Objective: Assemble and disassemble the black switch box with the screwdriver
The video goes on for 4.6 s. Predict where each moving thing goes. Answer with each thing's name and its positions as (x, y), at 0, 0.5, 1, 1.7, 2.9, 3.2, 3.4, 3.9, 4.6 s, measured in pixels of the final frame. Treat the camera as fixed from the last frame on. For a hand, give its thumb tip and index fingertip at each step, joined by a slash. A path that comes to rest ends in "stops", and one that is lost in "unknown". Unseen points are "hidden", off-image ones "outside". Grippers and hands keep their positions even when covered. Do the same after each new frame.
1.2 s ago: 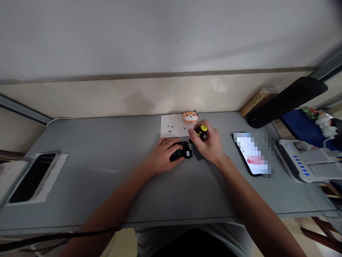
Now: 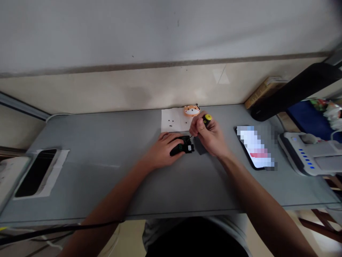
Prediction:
black and yellow screwdriver: (202, 124) (198, 126) (205, 128) (204, 126) (202, 124) (209, 125) (199, 125) (198, 124) (205, 115)
left hand: (183, 151)/(184, 145) (184, 150)/(185, 145) (183, 150)/(185, 145) (183, 150)/(186, 145) (183, 150)/(185, 144) (183, 150)/(185, 145) (183, 150)/(185, 145) (181, 151)/(185, 145) (178, 143)/(183, 138)
right hand: (201, 117)/(194, 125) (205, 113)/(197, 120) (197, 120)/(203, 123) (211, 110)/(200, 122) (213, 105)/(200, 117) (205, 113)/(205, 121) (210, 110)/(201, 118) (199, 115)/(196, 120) (208, 108)/(205, 111)

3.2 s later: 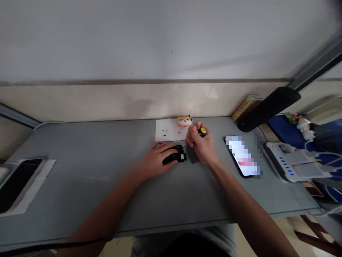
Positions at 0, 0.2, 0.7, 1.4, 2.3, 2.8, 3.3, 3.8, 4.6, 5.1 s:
black and yellow screwdriver: (199, 134) (190, 134) (190, 134) (196, 126) (190, 131) (186, 136) (183, 137) stops
left hand: (176, 158)/(178, 153) (176, 158)/(178, 153) (174, 160)/(178, 154) (171, 151)/(176, 147) (165, 142)/(167, 143) (167, 146)/(167, 145) (159, 141)/(163, 141) (163, 146)/(167, 149) stops
right hand: (195, 124)/(195, 131) (198, 121)/(191, 128) (190, 125)/(187, 130) (198, 119)/(196, 122) (200, 119)/(194, 127) (191, 128)/(188, 132) (185, 131)/(184, 134) stops

